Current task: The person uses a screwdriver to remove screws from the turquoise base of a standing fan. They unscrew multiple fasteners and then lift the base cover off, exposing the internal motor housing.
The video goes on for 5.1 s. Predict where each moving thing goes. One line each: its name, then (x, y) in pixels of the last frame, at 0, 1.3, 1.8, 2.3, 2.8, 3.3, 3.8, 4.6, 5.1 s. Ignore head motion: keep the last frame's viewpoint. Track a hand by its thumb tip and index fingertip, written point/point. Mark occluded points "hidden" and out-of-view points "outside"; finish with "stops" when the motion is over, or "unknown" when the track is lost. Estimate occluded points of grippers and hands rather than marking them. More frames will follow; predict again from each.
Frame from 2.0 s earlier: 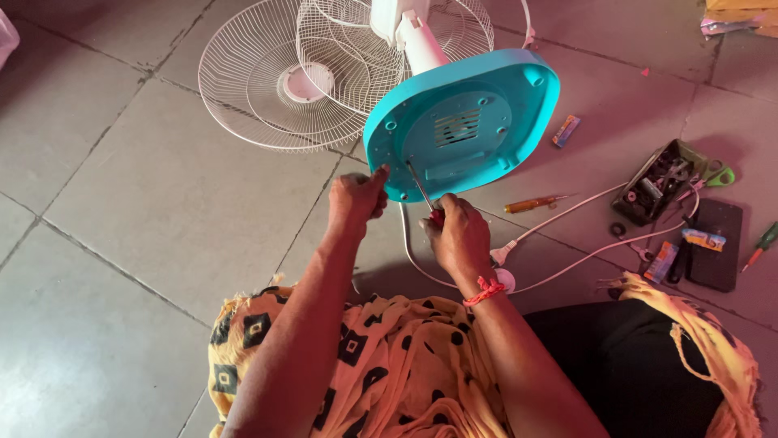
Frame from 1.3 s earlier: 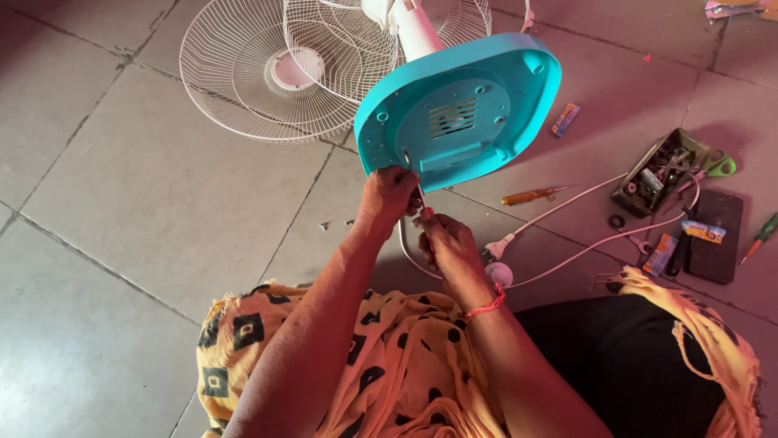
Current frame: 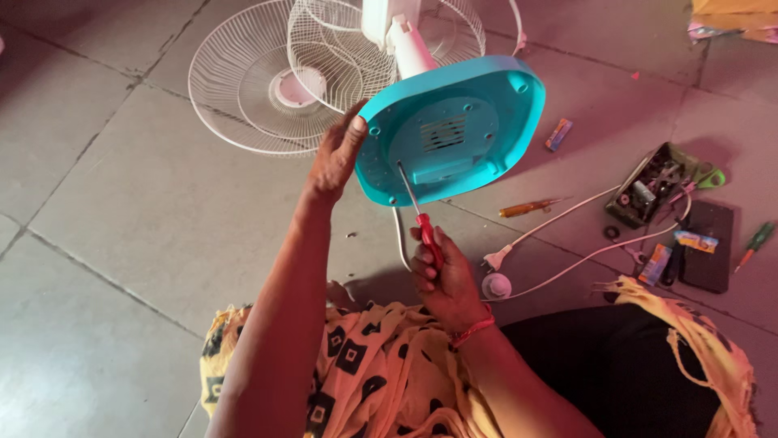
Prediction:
red-handled screwdriver: (421, 217) (428, 215) (436, 215) (408, 232) (416, 223) stops
left hand: (364, 121)/(373, 111) (363, 122)/(377, 134) (341, 129)/(334, 145) (405, 184)/(416, 200) (407, 184)/(408, 188) (405, 183)/(407, 187) (405, 182)/(408, 188) (373, 171)/(367, 175) (378, 151)/(378, 137)
right hand: (439, 230)/(416, 234) (439, 216)/(426, 224) (432, 232)/(449, 221) (422, 246)/(401, 259) (423, 233)/(409, 252) (423, 233)/(410, 250) (423, 232)/(411, 249) (438, 240)/(414, 250) (425, 241)/(409, 249)

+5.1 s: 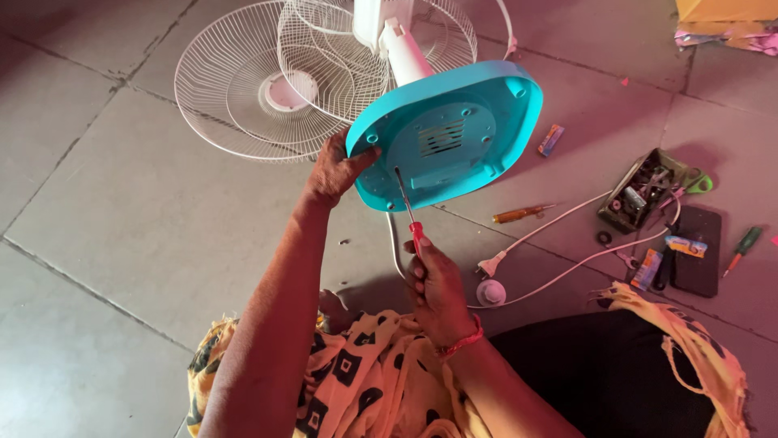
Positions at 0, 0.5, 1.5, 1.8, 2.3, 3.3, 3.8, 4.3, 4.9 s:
red-handled screwdriver: (413, 223) (423, 220) (432, 212) (388, 222) (343, 166) (386, 232) (425, 221) stops
left hand: (379, 153)/(377, 141) (377, 152)/(376, 139) (382, 158)/(364, 130) (383, 192)/(393, 208) (370, 158)/(352, 130) (373, 182)/(388, 191) (415, 190)/(422, 201) (411, 192)/(420, 193) (410, 191)/(419, 191)
right hand: (425, 241)/(408, 250) (436, 224)/(422, 237) (437, 225)/(450, 212) (395, 236)/(408, 228) (406, 163)/(398, 178) (416, 270)/(400, 269) (443, 252)/(428, 257) stops

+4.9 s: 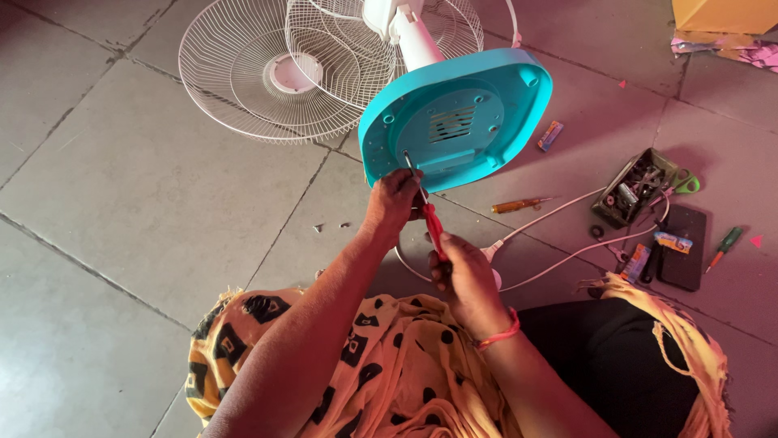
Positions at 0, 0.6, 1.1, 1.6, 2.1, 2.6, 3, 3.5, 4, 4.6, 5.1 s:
red-handled screwdriver: (428, 207) (424, 207) (425, 210) (414, 211) (413, 210) (421, 210) (437, 200) (434, 203) (438, 204) (313, 132) (330, 116)
left hand: (415, 177)/(424, 178) (427, 190)/(423, 210) (428, 196)/(417, 213) (420, 204)/(415, 217) (416, 207)/(410, 210) (395, 133)/(395, 133) (391, 135)/(394, 130) (393, 131)/(393, 124) (398, 143)/(377, 119) (321, 138)/(332, 152) (337, 117)/(342, 128)
right hand: (447, 235)/(430, 239) (433, 234)/(429, 245) (425, 237)/(417, 248) (424, 240)/(409, 241) (429, 236)/(406, 243) (433, 216)/(412, 220) (433, 213)/(449, 195) (433, 215)/(444, 208) (437, 218)/(455, 205) (416, 176)/(410, 189) (409, 155)/(405, 163)

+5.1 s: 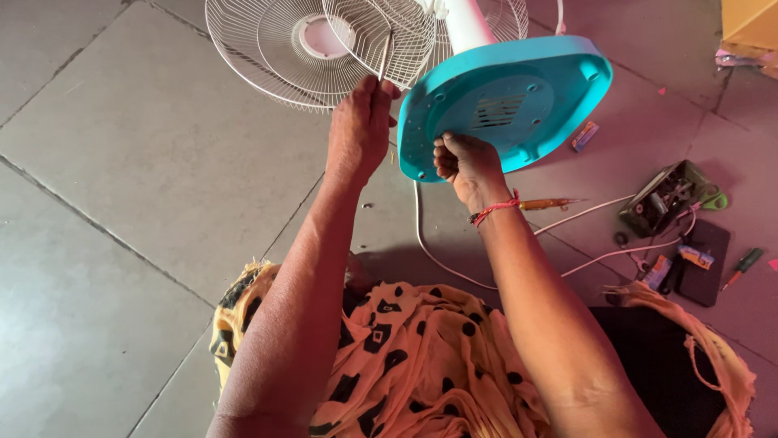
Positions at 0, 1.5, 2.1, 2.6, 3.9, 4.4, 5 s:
red-handled screwdriver: (379, 83) (383, 86) (382, 81) (382, 78) (576, 184) (570, 187) (561, 192)
fan with turquoise base: (498, 106) (498, 106) (498, 106) (498, 106) (508, 116) (498, 115) (494, 123)
left hand: (388, 84)/(389, 98) (393, 83)/(393, 100) (390, 79)/(391, 91) (391, 76)/(391, 92) (585, 106)/(574, 67) (565, 91)/(552, 62) (552, 90)/(547, 72)
right hand: (447, 136)/(441, 144) (434, 136)/(443, 137) (422, 178)/(426, 174) (359, 227)/(355, 222) (578, 198)/(570, 198) (577, 201)/(567, 200) (554, 196)/(562, 198)

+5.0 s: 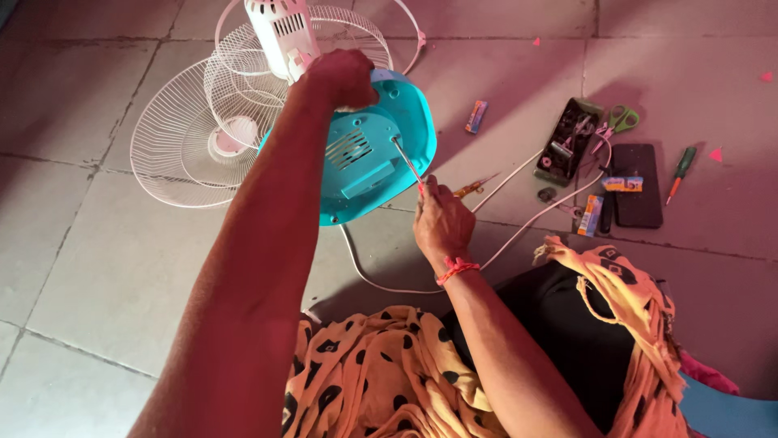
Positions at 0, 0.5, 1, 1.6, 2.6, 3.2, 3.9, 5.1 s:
left hand: (368, 100)/(364, 84) (376, 99)/(369, 83) (384, 97)/(370, 79) (408, 156)/(411, 175) (346, 99)/(355, 81) (347, 103)/(353, 86) (368, 107)/(360, 56) (414, 153)/(416, 170)
right hand: (413, 189)/(427, 185) (418, 182)/(424, 180) (419, 179)/(428, 179) (420, 185)/(431, 174) (430, 188)/(438, 190) (423, 185)/(432, 180) (423, 183)/(437, 175) (426, 191)/(441, 188)

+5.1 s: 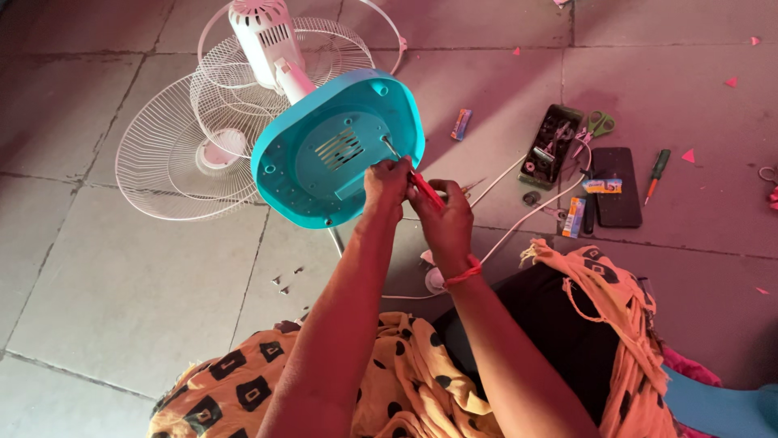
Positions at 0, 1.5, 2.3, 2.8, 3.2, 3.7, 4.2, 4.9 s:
red-handled screwdriver: (415, 175) (418, 169) (414, 177) (391, 193) (417, 183) (410, 183) stops
left hand: (407, 157)/(410, 174) (409, 153)/(397, 161) (355, 103)/(343, 84) (358, 104)/(348, 91) stops
right hand: (419, 193)/(434, 191) (439, 172)/(419, 195) (427, 178)/(427, 191) (391, 207)/(411, 197) (423, 190)/(431, 196) (422, 187)/(419, 198) stops

